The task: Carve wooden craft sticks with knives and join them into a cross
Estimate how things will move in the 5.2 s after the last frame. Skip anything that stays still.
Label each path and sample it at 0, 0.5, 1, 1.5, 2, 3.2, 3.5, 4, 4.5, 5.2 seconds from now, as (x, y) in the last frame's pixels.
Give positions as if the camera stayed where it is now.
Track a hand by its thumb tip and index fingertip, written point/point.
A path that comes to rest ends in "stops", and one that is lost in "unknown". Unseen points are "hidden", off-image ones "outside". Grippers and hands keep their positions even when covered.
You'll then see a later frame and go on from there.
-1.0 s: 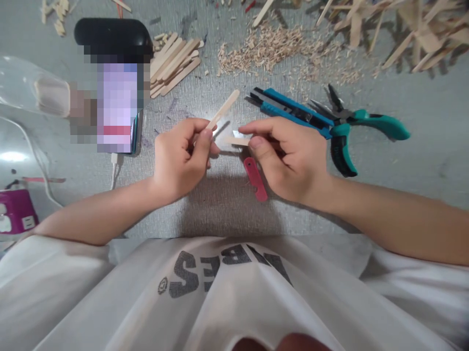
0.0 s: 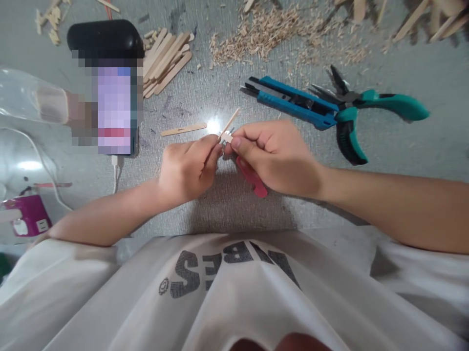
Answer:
slotted wooden craft stick: (226, 127) (230, 133) (238, 150) (233, 160) (232, 151) (225, 132) (223, 128) (222, 131) (225, 125) (223, 122)
plain wooden craft stick: (244, 147) hidden hidden hidden hidden (240, 276) (234, 149) (240, 122) (240, 127) (238, 127)
left hand: (220, 147)/(218, 158) (223, 152)/(220, 158) (235, 157)/(231, 158) (247, 164)/(225, 172) (248, 163)/(222, 167) (227, 142)/(222, 153) (232, 136)/(219, 146) (235, 140)/(219, 153) (230, 130)/(215, 151) (232, 133)/(214, 150)
right hand: (220, 141)/(230, 161) (225, 140)/(243, 164) (239, 154)/(228, 157) (242, 154)/(237, 161) (236, 155)/(231, 164) (233, 234)/(237, 229) (234, 141)/(238, 158) (242, 107)/(251, 130) (239, 127)/(248, 144) (229, 133)/(244, 146)

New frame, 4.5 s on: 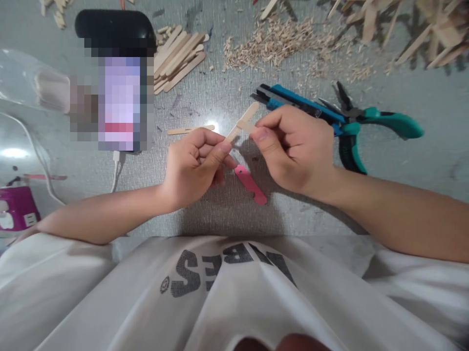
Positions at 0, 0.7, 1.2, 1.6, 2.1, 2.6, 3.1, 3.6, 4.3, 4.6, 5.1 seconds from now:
slotted wooden craft stick: (237, 129) (236, 126) (238, 126) (238, 141) (235, 136) (233, 134) (225, 128) (207, 112) (239, 132) (239, 134) (243, 139)
plain wooden craft stick: (258, 133) (256, 132) (245, 146) (259, 131) (243, 150) (247, 152) (258, 128) (257, 120) stops
pink-handled knife: (243, 174) (243, 174) (243, 174) (243, 174) (243, 174) (243, 174) (243, 174) (238, 172) (251, 143) stops
left hand: (243, 134)/(223, 154) (246, 138)/(222, 153) (247, 140)/(221, 154) (252, 149)/(226, 164) (245, 145)/(223, 161) (251, 143)/(222, 158) (235, 134)/(213, 152) (212, 130)/(208, 138) (237, 145)/(230, 167) (243, 147)/(230, 171) (243, 156)/(230, 175)
right hand: (251, 132)/(257, 149) (241, 137)/(253, 151) (240, 140)/(248, 154) (244, 141)/(254, 156) (242, 149)/(249, 161) (241, 148)/(246, 159) (250, 132)/(251, 143) (234, 178)/(257, 180) (246, 149)/(254, 159) (246, 147)/(254, 164) (246, 143)/(256, 165)

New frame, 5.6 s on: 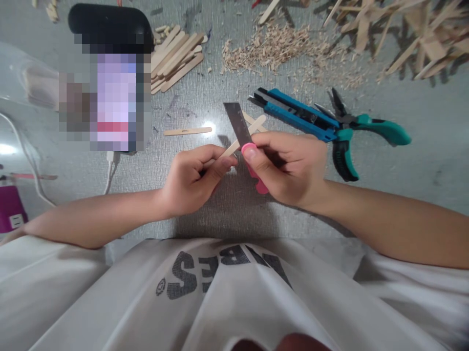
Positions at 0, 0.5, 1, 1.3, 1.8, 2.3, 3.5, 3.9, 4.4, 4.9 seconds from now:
slotted wooden craft stick: (240, 141) (238, 141) (238, 139) (238, 137) (237, 138) (239, 135) (218, 126) (207, 118) (224, 128) (238, 140)
plain wooden craft stick: (258, 125) (258, 125) (258, 125) (258, 125) (258, 125) (258, 125) (252, 130) (254, 144) (249, 146) (254, 160)
pink-handled knife: (248, 147) (241, 151) (247, 145) (253, 143) (246, 144) (243, 150) (239, 164) stops
left hand: (242, 160)/(231, 177) (244, 159)/(223, 181) (239, 157)/(231, 176) (237, 154)/(233, 170) (237, 155)/(232, 171) (237, 155)/(232, 170) (212, 131)/(192, 167) (206, 99)/(190, 157) (228, 114)/(196, 164) (247, 149)/(201, 181)
right hand: (243, 148)/(258, 174) (236, 151)/(247, 174) (236, 148)/(245, 165) (245, 143)/(252, 161) (235, 151)/(243, 165) (233, 155)/(244, 167) (262, 129)/(263, 131) (248, 150)/(249, 152) (253, 148)/(253, 148) (249, 162)/(245, 169)

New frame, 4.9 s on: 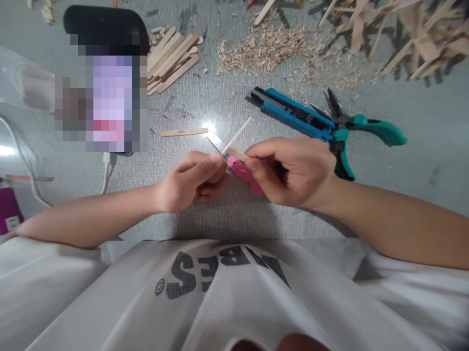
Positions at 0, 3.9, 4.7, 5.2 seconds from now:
slotted wooden craft stick: (232, 141) (227, 128) (228, 128) (269, 125)
right hand: (244, 163)/(241, 170) (247, 136)/(241, 135) (253, 136)/(244, 132) (272, 143)/(248, 135)

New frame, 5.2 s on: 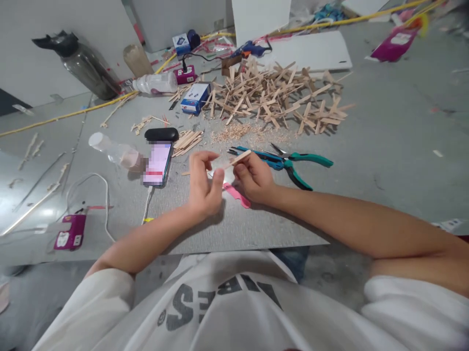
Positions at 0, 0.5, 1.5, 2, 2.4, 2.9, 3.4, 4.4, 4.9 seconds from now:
slotted wooden craft stick: (237, 160) (234, 169) (234, 168) (233, 171) (222, 163) (227, 163) (225, 163) (229, 166) (231, 168)
plain wooden craft stick: hidden hidden hidden hidden (238, 162) (230, 169) (232, 161) (244, 165) (246, 166)
left hand: (220, 169)/(217, 160) (230, 175)/(228, 191) (232, 171)/(228, 193) (238, 181)/(234, 202) (228, 165)/(230, 185) (226, 174)/(227, 187) (226, 172)/(232, 180) (228, 175)/(229, 190) (228, 178)/(228, 178)
right hand: (236, 166)/(231, 168) (227, 173)/(228, 187) (231, 172)/(240, 181) (233, 181)/(223, 169) (238, 166)/(232, 167) (230, 173)/(226, 178) (234, 166)/(228, 170) (230, 168)/(231, 168) (229, 169)/(231, 170)

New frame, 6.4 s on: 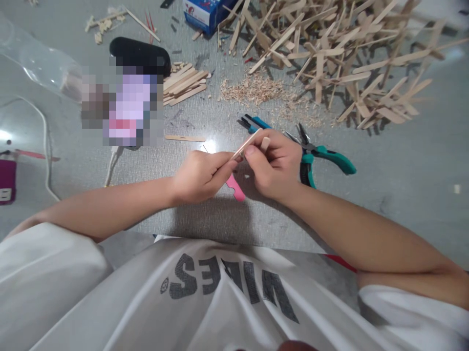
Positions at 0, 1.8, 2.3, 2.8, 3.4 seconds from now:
slotted wooden craft stick: (243, 147) hidden hidden hidden (197, 150)
plain wooden craft stick: (265, 145) (240, 142) (235, 148) (232, 148) (239, 146)
pink-handled knife: (229, 179) (229, 179) (229, 179) (229, 179) (225, 168)
right hand: (245, 144)/(240, 159) (235, 144)/(227, 143) (235, 147)/(226, 145) (230, 148)/(225, 145) (224, 170)/(233, 174)

